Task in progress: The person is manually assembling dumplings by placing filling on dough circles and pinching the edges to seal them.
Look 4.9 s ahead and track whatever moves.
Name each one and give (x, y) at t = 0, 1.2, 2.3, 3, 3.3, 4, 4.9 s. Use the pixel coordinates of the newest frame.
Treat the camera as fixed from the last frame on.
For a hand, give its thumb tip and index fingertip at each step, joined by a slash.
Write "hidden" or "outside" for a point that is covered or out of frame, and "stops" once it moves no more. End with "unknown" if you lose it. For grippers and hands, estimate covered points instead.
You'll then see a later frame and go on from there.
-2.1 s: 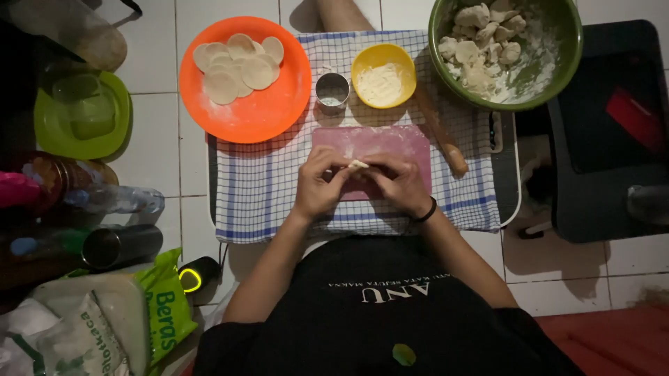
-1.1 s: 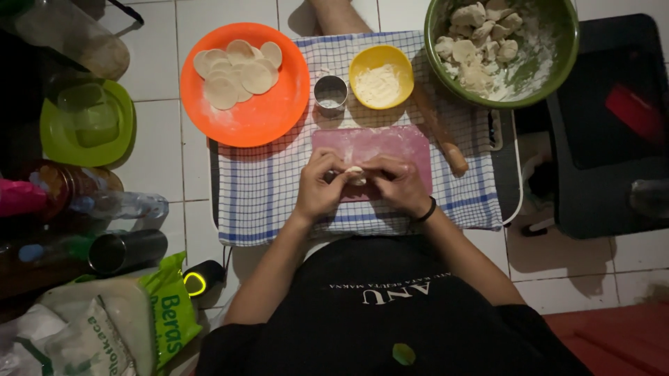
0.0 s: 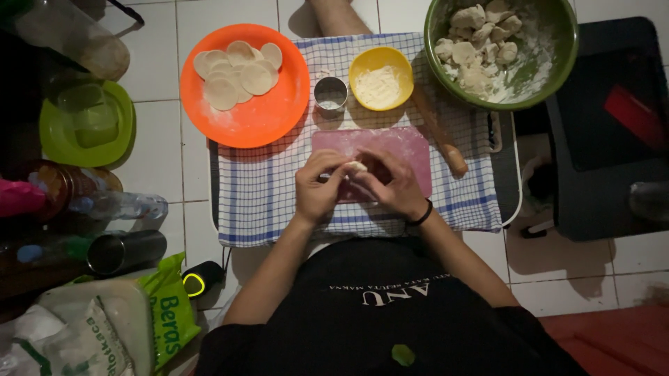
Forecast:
small piece of white dough: (355, 168) (357, 174) (357, 173) (354, 176) (358, 167) (363, 160) (387, 143)
left hand: (354, 166)/(351, 161) (358, 173)/(354, 168) (359, 172)/(356, 164) (355, 169)/(353, 166) (355, 166)/(353, 154) (364, 165)/(357, 148) (376, 157)/(373, 149)
right hand: (355, 175)/(358, 151) (356, 181)/(354, 173) (354, 183)/(367, 193) (348, 192)/(371, 191) (358, 174)/(366, 178) (369, 172)/(369, 175) (388, 144)/(387, 151)

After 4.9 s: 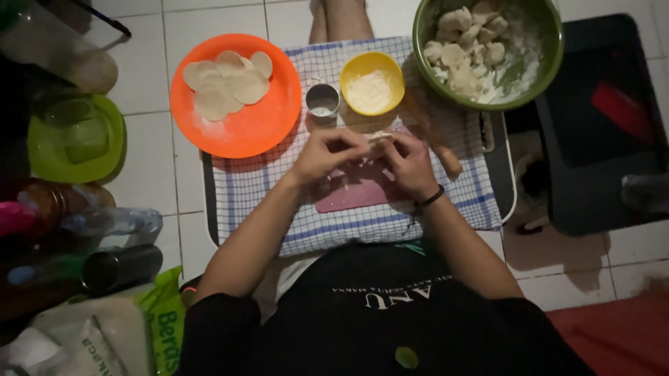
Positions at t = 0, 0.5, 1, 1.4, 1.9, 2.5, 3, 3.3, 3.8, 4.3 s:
left hand: (367, 153)/(364, 145) (371, 146)/(371, 129) (369, 152)/(370, 138) (376, 158)/(375, 154) (377, 146)/(376, 127) (368, 132)/(367, 129) (379, 154)/(375, 118) (369, 143)/(370, 118) (364, 130)/(372, 124) (371, 142)/(370, 126)
right hand: (379, 140)/(378, 147) (375, 144)/(369, 137) (380, 144)/(380, 134) (381, 152)/(375, 140) (376, 147)/(377, 135) (366, 157)/(376, 118) (375, 144)/(383, 119) (375, 144)/(385, 111) (372, 149)/(372, 133) (375, 148)/(370, 141)

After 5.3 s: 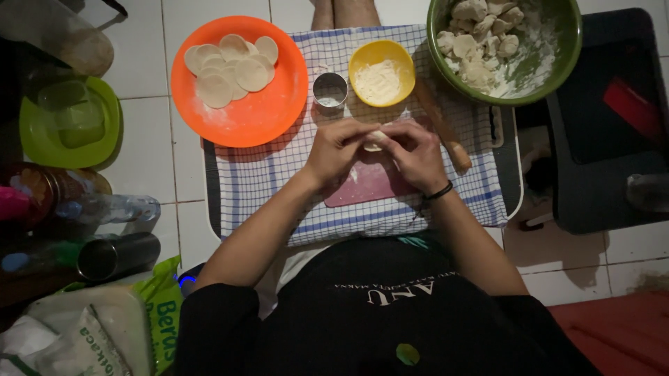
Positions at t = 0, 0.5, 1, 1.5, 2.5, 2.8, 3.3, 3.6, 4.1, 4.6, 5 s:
left hand: (373, 137)/(383, 129) (380, 143)/(378, 132) (375, 140)/(380, 139) (380, 151)/(378, 135) (379, 150)/(377, 130) (385, 143)/(382, 130) (374, 147)/(371, 133) (378, 146)/(379, 130) (375, 139)/(376, 130) (374, 139)/(374, 131) (370, 131)/(375, 125)
right hand: (376, 141)/(380, 129) (378, 141)/(383, 132) (379, 138)/(377, 130) (377, 144)/(378, 131) (377, 147)/(375, 125) (376, 148)/(369, 124) (383, 136)/(375, 148) (378, 137)/(376, 143) (375, 142)/(376, 138) stops

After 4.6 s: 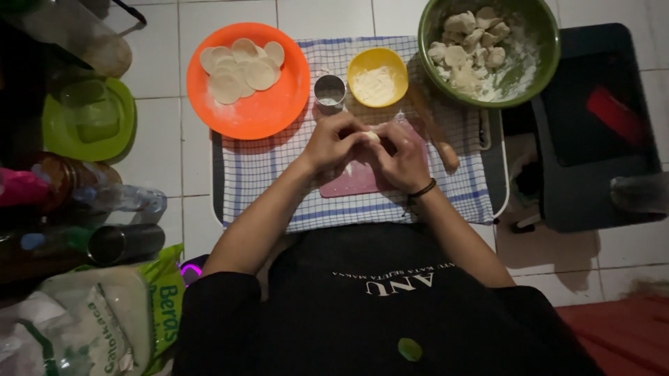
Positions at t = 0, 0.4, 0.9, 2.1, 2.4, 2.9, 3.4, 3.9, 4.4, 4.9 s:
small piece of white dough: (370, 137) (368, 129) (360, 123) (349, 123) (353, 124) (359, 131) (357, 129) (361, 122) (360, 128) (358, 127)
left hand: (369, 138)/(369, 131) (366, 130)/(370, 124) (353, 108)/(353, 137) (339, 110)/(351, 142) (345, 113)/(356, 146) (347, 118)/(355, 151) (344, 115)/(357, 150) (348, 113)/(354, 145) (345, 112)/(349, 145) (354, 113)/(350, 145)
right hand: (369, 141)/(372, 137) (374, 130)/(372, 134) (366, 116)/(362, 126) (358, 112)/(348, 137) (367, 116)/(352, 137) (379, 111)/(360, 134) (370, 111)/(361, 144) (376, 109)/(361, 141) (374, 110)/(367, 139) (367, 114)/(363, 146)

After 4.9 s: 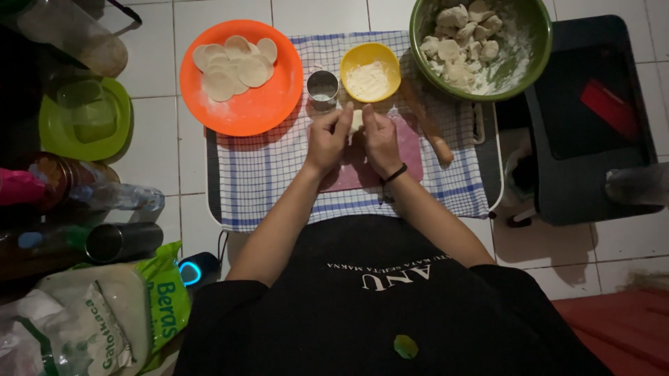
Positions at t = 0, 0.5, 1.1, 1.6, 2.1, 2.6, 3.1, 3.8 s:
small piece of white dough: (356, 121) (356, 109) (355, 122) (354, 112) (350, 120) (351, 125) (352, 122) (340, 113)
left hand: (352, 108)/(349, 140) (348, 112)/(351, 132) (355, 112)/(350, 142) (352, 111)/(354, 137) (350, 109)/(350, 136) (343, 106)/(344, 139) (347, 109)/(348, 141) (331, 103)/(339, 130)
right hand: (365, 108)/(362, 140) (363, 108)/(355, 132) (361, 110)/(353, 129) (355, 111)/(353, 127) (353, 110)/(358, 138) (361, 114)/(353, 140) (356, 112)/(353, 137) (337, 125)/(346, 144)

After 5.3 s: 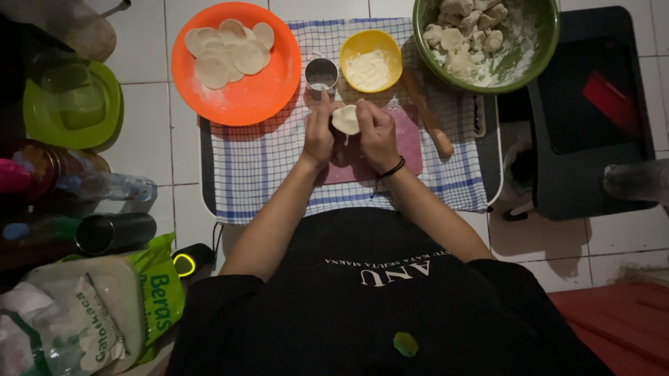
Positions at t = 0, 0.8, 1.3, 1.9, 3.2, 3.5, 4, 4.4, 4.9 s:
small piece of white dough: (346, 119) (348, 121) (350, 115) (347, 116) (355, 100) (353, 100) (350, 108) (351, 106) (354, 113)
left hand: (326, 104)/(347, 100) (349, 102)/(350, 129) (344, 94)/(348, 127) (346, 99)/(347, 114) (344, 95)/(344, 98) (338, 96)/(351, 91) (347, 100)/(354, 105) stops
right hand: (358, 103)/(355, 127) (356, 104)/(350, 122) (362, 100)/(354, 125) (353, 105)/(351, 123) (352, 105)/(348, 98) (353, 107)/(353, 94) (365, 108)/(364, 82) (356, 100)/(351, 90) (369, 96)/(360, 82)

